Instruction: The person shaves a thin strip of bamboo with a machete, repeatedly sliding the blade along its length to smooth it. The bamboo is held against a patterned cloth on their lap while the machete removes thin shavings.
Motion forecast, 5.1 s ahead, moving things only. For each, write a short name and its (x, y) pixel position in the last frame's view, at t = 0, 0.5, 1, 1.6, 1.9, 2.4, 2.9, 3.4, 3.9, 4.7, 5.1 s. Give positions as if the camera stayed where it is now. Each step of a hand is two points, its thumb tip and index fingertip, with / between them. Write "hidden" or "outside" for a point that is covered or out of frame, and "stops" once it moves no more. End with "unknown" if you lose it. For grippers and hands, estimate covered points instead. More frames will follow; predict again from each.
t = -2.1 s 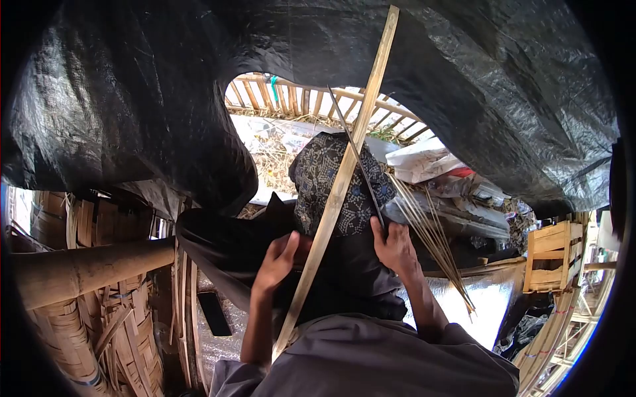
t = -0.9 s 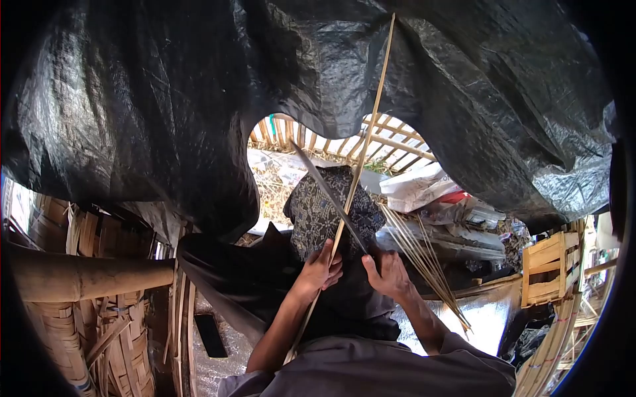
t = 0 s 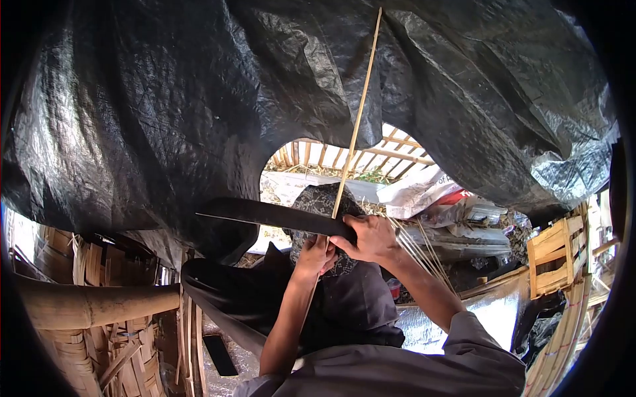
long bamboo strip: (342, 186) (336, 208) (329, 205) (317, 189) (322, 211) (325, 227) (336, 222) (335, 222) (331, 216) (325, 218) (326, 224)
dark-bladed machete: (283, 217) (287, 208) (296, 199) (271, 221) (294, 182) (271, 235) (301, 198) (313, 211) (325, 179) (287, 241) (285, 238)
left hand: (324, 227)/(326, 247) (317, 244)/(326, 267) (310, 234)/(315, 259) (303, 215)/(311, 231) (303, 239)/(312, 259) (309, 267)/(311, 293) (320, 275)/(322, 300) (317, 281)/(322, 304) (308, 281)/(323, 300) (280, 269)/(296, 265) (308, 298)/(316, 313)
right hand: (334, 239)/(346, 221) (335, 232)/(353, 222) (339, 230)/(356, 220) (317, 242)/(336, 229) (321, 229)/(345, 227) (322, 259)/(339, 237) (345, 230)/(367, 221) (352, 227)/(376, 218) (367, 229)/(388, 228) (333, 257)/(354, 240) (333, 256)/(354, 241)

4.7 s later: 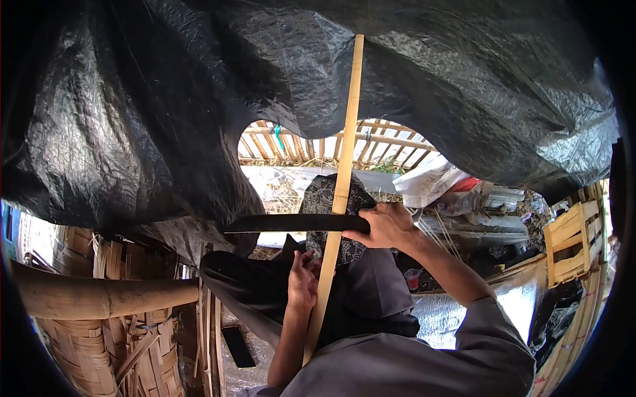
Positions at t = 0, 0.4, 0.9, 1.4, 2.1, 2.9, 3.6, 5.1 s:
long bamboo strip: (340, 200) (341, 205) (339, 199) (341, 200) (333, 238) (338, 230) (333, 214) (340, 221)
dark-bladed machete: (303, 222) (302, 220) (293, 242) (290, 230) (293, 195) (312, 166) (330, 137) (298, 180)
left hand: (298, 251)/(313, 248) (325, 278)/(333, 294) (324, 248)/(330, 267) (330, 235)/(333, 252) (320, 279)/(327, 302) (323, 277)/(330, 300) (317, 277)/(324, 300) (330, 261)/(336, 281)
right hand: (348, 236)/(368, 220) (348, 235)/(368, 221) (344, 252)/(363, 232) (335, 248)/(358, 232) (336, 226)/(363, 219) (350, 195)/(373, 195) (364, 165)/(388, 176) (334, 214)/(357, 213)

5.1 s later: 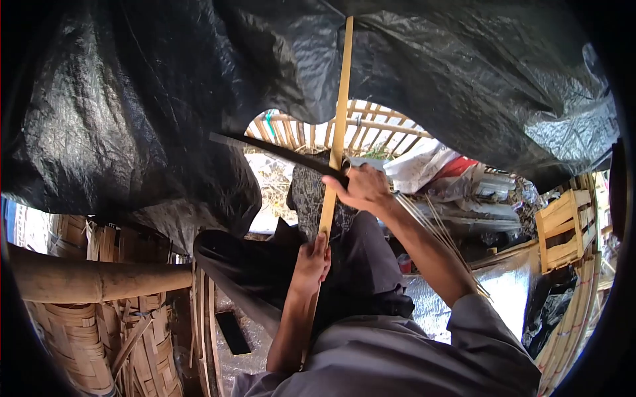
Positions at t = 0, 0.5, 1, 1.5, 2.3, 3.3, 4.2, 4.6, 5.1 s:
long bamboo strip: (330, 194) (320, 214) (321, 224) (324, 204) (308, 207) (317, 172) (311, 186) (307, 175) (305, 173)
dark-bladed machete: (288, 155) (275, 176) (311, 112) (295, 201) (281, 213) (280, 197) (272, 149) (275, 181) (267, 173)
left hand: (321, 233)/(328, 255) (308, 261)/(315, 284) (310, 285)/(320, 306) (314, 259)/(322, 279) (303, 286)/(303, 303) (309, 222)/(313, 245) (299, 237)/(305, 262) (298, 209)/(301, 235) (297, 210)/(303, 237)
right hand: (323, 186)/(347, 188) (319, 200)/(340, 189) (343, 139)/(365, 157) (345, 217)/(360, 202) (329, 224)/(350, 206) (331, 219)/(343, 203) (315, 174)/(341, 173) (321, 196)/(339, 182) (311, 182)/(334, 171)

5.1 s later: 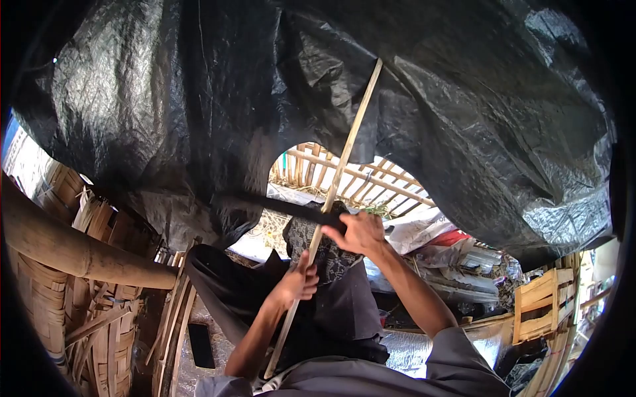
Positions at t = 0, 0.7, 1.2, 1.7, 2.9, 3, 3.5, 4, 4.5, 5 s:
long bamboo strip: (323, 218) (332, 235) (330, 236) (337, 231) (341, 229) (341, 229) (342, 234) (340, 234) (337, 253) (338, 245)
dark-bladed machete: (285, 208) (322, 167) (333, 185) (307, 239) (289, 236) (290, 238) (317, 199) (294, 228) (360, 171) (301, 266)
left hand: (307, 251)/(306, 276) (314, 282)/(314, 299) (310, 286)/(312, 306) (321, 289)/(323, 300) (319, 277)/(321, 289) (323, 277)/(323, 290) (327, 279)/(325, 292) (324, 279)/(324, 293) (321, 300)/(320, 315) (323, 293)/(322, 307)
right hand: (326, 227)/(346, 222) (349, 197)/(367, 208) (352, 208)/(371, 216) (348, 257)/(366, 248) (333, 257)/(352, 251) (332, 259)/(352, 251) (348, 229)/(369, 230) (333, 253)/(352, 247) (361, 196)/(361, 221) (345, 283)/(363, 269)

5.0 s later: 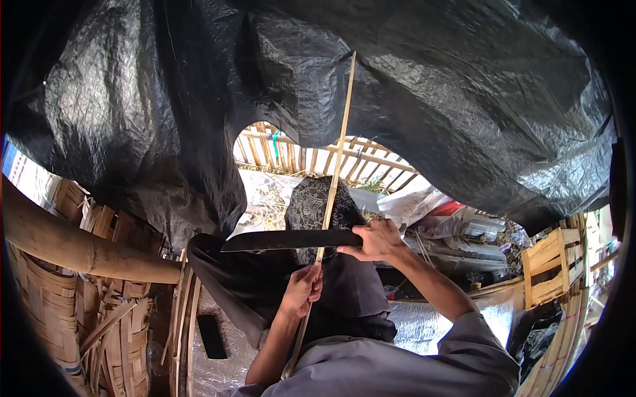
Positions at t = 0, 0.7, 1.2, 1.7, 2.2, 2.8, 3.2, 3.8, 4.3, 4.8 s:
long bamboo strip: (328, 213) (324, 214) (327, 207) (329, 201) (327, 192) (321, 202) (318, 209) (316, 218) (313, 215) hidden
dark-bladed machete: (296, 239) (320, 137) (330, 121) (354, 108) (310, 225) (303, 195) (298, 194) (317, 182) (341, 145) (340, 134)
left hand: (319, 263)/(319, 278) (311, 262)/(315, 278) (314, 265)/(317, 281) (314, 267)/(318, 282) (303, 259)/(321, 281) (304, 252)/(310, 276) (301, 252)/(308, 275) (300, 261)/(307, 281) (296, 264)/(301, 287) unknown
right hand: (340, 252)/(358, 237) (357, 174)/(373, 191) (365, 158)/(381, 180) (376, 141)/(385, 170) (352, 229)/(367, 213) (345, 209)/(365, 205) (343, 211)/(361, 204) (354, 207)/(373, 213) (374, 177)/(389, 202) (368, 166)/(379, 184)

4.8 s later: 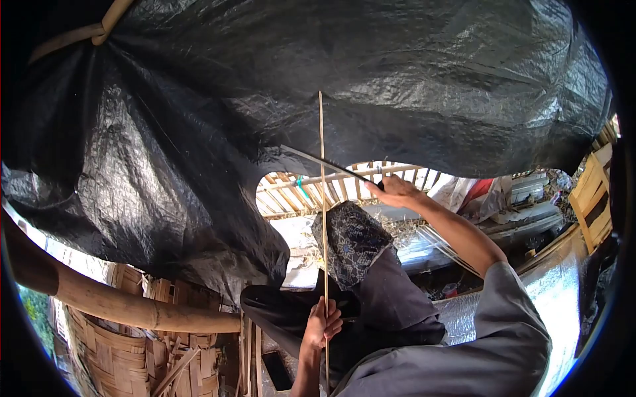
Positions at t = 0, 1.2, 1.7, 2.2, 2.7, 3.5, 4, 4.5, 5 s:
long bamboo strip: hidden (324, 234) (323, 230) (331, 227) (328, 235) (330, 236) (332, 241) (347, 236) (342, 231)
dark-bladed machete: (333, 166) (349, 189) (327, 221) (329, 217) (322, 229) (361, 241) (375, 232) (350, 226) (315, 261)
right hand: (366, 185)/(387, 196) (378, 237)/(394, 256) (361, 254)/(382, 250) (361, 258)/(377, 252) (356, 260)/(379, 253) (384, 293)/(390, 280) (396, 294)/(410, 299) (385, 288)/(398, 276) (378, 258)/(375, 239)

